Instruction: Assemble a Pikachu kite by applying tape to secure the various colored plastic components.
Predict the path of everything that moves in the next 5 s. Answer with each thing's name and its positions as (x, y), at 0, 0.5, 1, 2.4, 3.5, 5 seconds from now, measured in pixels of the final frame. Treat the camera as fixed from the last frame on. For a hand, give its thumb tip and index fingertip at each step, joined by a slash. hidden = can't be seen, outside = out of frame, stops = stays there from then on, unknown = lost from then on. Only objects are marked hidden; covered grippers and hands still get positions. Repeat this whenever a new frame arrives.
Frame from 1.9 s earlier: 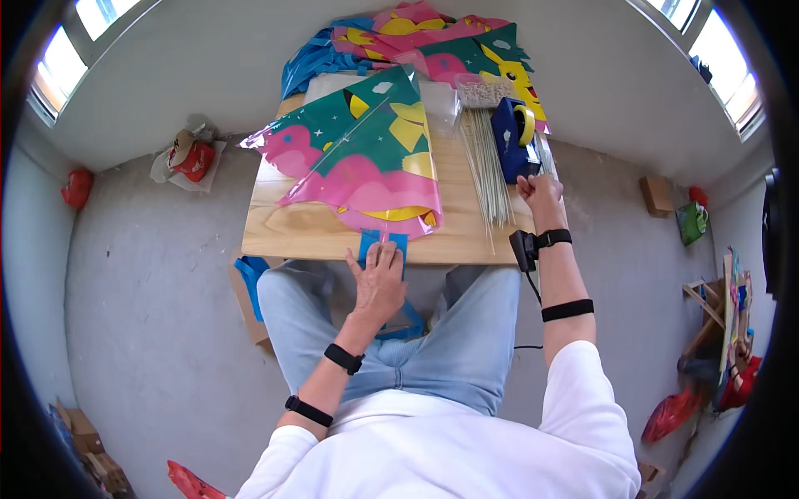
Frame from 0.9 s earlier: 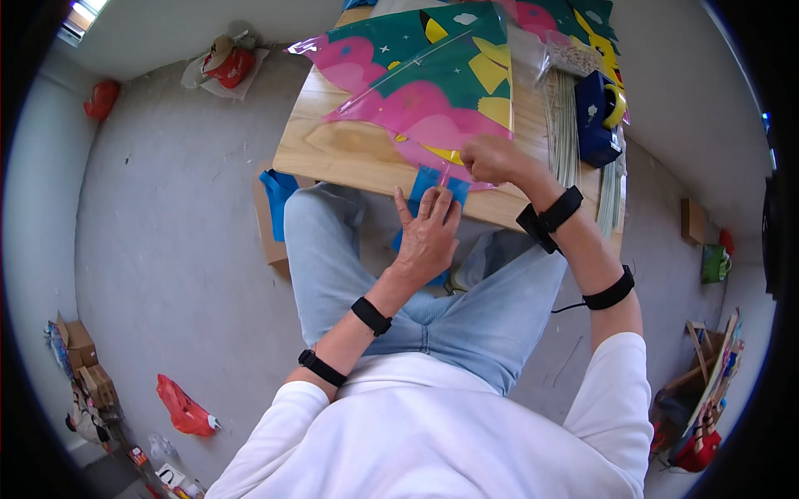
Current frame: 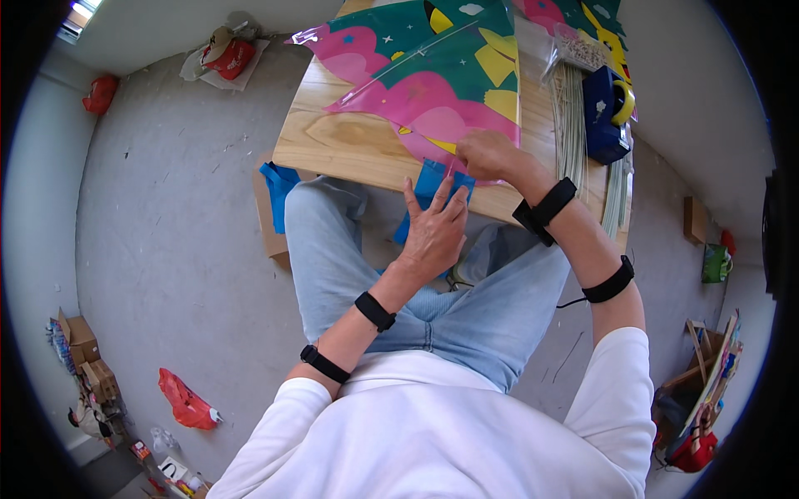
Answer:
Pikachu kite sheet: (443, 85) (443, 85) (443, 85) (440, 77) (448, 81) (468, 105)
wide blue tail ribbons: (444, 180) (445, 180) (441, 179) (445, 199) (436, 211) (416, 234)
left hand: (461, 237)/(464, 203) (461, 237)/(463, 202) (461, 233)/(465, 203) (445, 201)/(431, 168) (438, 238)/(436, 205) (403, 243)/(411, 247)
right hand: (474, 163)/(471, 163) (477, 158)/(475, 153) (470, 175)/(481, 170) (502, 124)/(502, 122) (390, 104)/(390, 99) (631, 132)/(631, 133)

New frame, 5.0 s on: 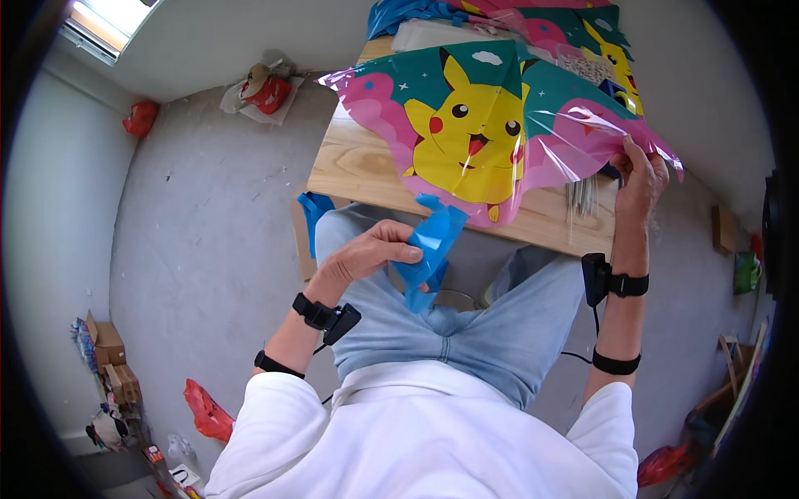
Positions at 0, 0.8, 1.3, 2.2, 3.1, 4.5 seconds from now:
wide blue tail ribbons: (432, 247) (424, 271) (431, 259) (430, 252) (430, 255) (444, 255)
left hand: (419, 254)/(428, 259) (408, 292)/(412, 290) (410, 221)/(412, 217) (424, 225)/(418, 218) (424, 223)/(420, 220) (443, 278)/(448, 260)
right hand: (630, 137)/(630, 138) (614, 180)/(612, 182) (591, 210)/(585, 222) (438, 215)/(447, 208) stops

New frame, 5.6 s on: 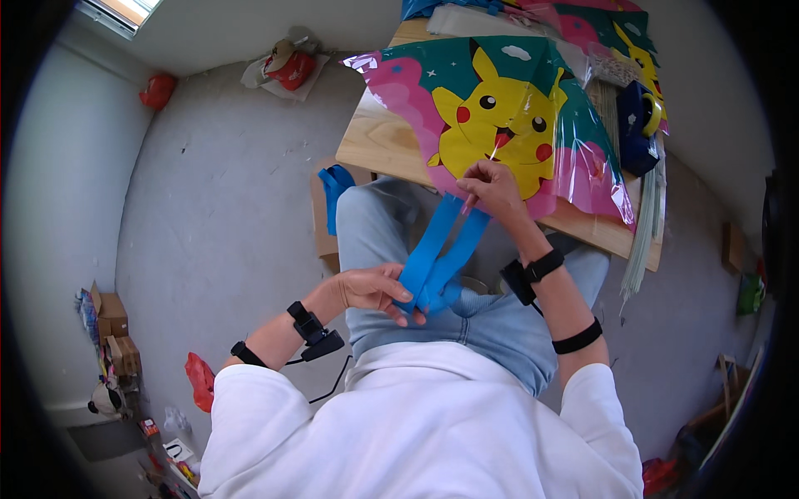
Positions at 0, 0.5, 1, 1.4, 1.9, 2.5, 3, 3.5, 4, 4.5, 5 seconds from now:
Pikachu kite sheet: (503, 128) (498, 122) (498, 122) (498, 122) (498, 122) (508, 124) (478, 110) stops
wide blue tail ribbons: (434, 262) (462, 232) (458, 203) (450, 156) (452, 66) (425, 79) stops
left hand: (409, 296)/(428, 288) (463, 192)/(477, 192) (433, 227)/(467, 235) (370, 296)/(383, 287) (439, 13)/(438, 14) (453, 155)/(439, 119) (399, 130)/(396, 98) (496, 183)/(501, 148) (496, 196)/(508, 162) (486, 192)/(500, 157) (524, 221)/(542, 192)
right hand: (456, 186)/(465, 185) (447, 283)/(446, 256) (482, 142)/(481, 141) (524, 65)/(522, 70) (515, 53)/(506, 61) (611, 139)/(609, 142) (613, 208)/(625, 204) (594, 215)/(600, 215) (597, 214)/(599, 207) (584, 214)/(590, 212) (586, 226)/(594, 225)

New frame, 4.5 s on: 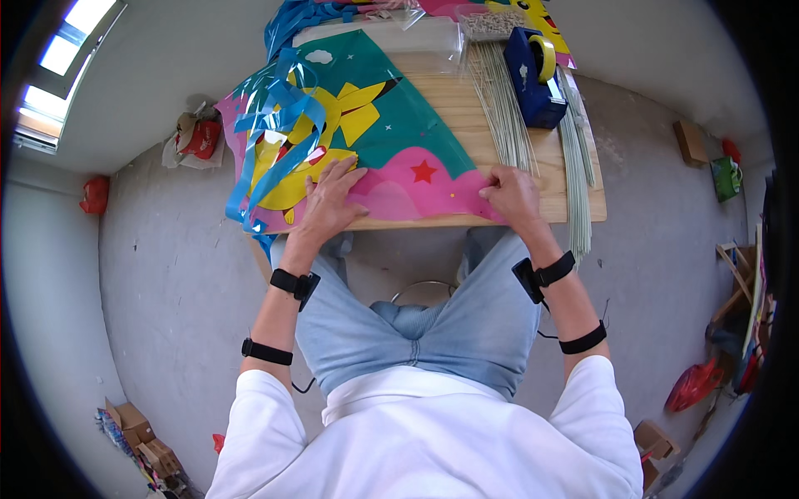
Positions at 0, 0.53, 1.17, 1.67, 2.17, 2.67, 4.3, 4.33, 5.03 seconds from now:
Pikachu kite sheet: (318, 135) (317, 136) (315, 133) (328, 135) (358, 131) (371, 138) (361, 134) stops
narrow blue ribbon: hidden hidden hidden hidden hidden hidden (285, 262) (284, 262) (249, 223)
left hand: (364, 212)/(365, 172) (415, 227)/(424, 189) (268, 243)/(261, 234) (295, 299)/(292, 299) (318, 268)/(315, 269) (311, 255)/(306, 261) (279, 255)/(282, 259) (279, 254)/(282, 258) (245, 210)/(246, 210)
right hand: (484, 192)/(491, 187) (491, 203)/(501, 198) (429, 208)/(440, 205) (403, 208)/(413, 207) (427, 214)/(432, 210) (425, 221)/(429, 215) (421, 217)/(425, 212) (422, 217)/(425, 212) (428, 222)/(431, 216)

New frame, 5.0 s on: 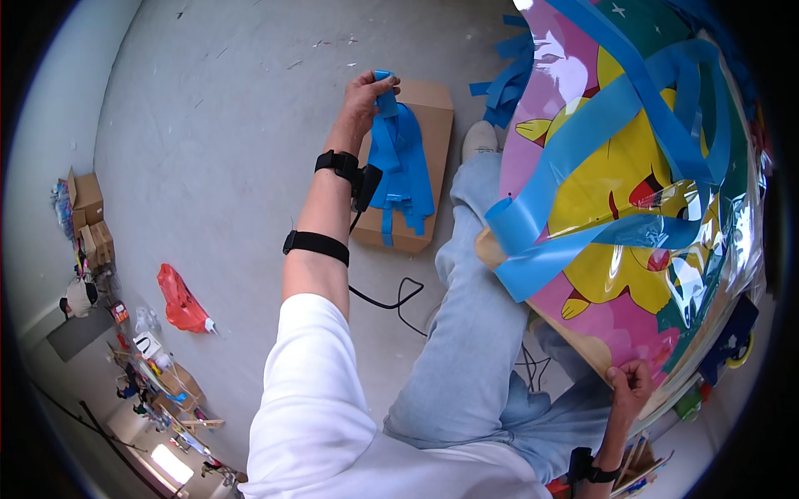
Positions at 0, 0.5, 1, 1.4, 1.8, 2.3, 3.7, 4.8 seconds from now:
Pikachu kite sheet: (639, 200) (635, 201) (634, 192) (644, 192) (683, 268) stops
narrow blue ribbon: (386, 100) (401, 74) (388, 46) hidden hidden (663, 455) (604, 444) (574, 409)
left hand: (394, 79)/(394, 78) (411, 50)/(414, 48) (384, 10)/(393, 6) unknown
right hand: (613, 373)/(622, 378) (613, 370)/(622, 378) (613, 365)/(620, 373) (618, 365)/(627, 362) unknown

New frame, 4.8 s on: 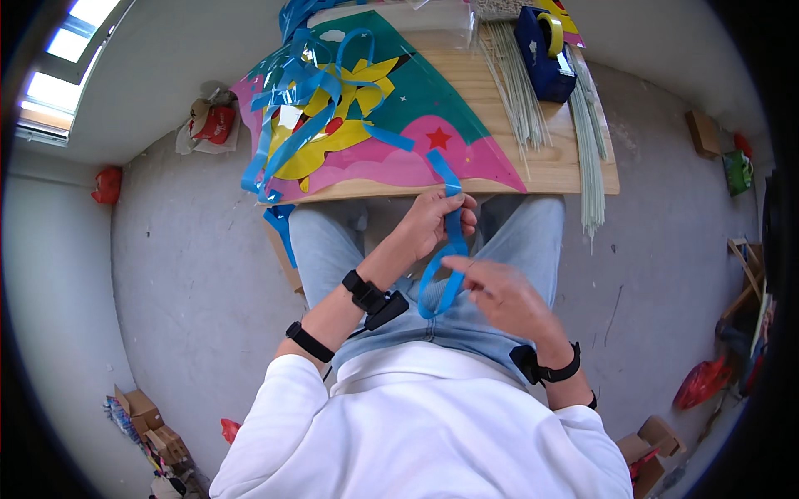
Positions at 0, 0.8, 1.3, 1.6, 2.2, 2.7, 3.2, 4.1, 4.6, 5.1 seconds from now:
narrow blue ribbon: (452, 247) (507, 226) (486, 204) (491, 219) (489, 213) (505, 206) (504, 207) (505, 215) (494, 184) (495, 183)
left hand: (459, 194)/(470, 203) (477, 230)/(476, 217) (471, 186)/(478, 189) (483, 180)/(482, 180) (483, 188)/(482, 188) (485, 208)/(486, 189) (496, 220)/(500, 188) (495, 216)/(502, 185) (498, 221)/(501, 191) (499, 222)/(500, 187)
right hand: (476, 288)/(459, 267) (511, 215)/(509, 214) (492, 206)/(490, 204) (497, 226)/(498, 225) (499, 224)/(500, 227) (508, 216)/(510, 222) (507, 215)/(508, 222) (525, 206)/(533, 198) (497, 177)/(507, 177) (496, 176)/(508, 177)

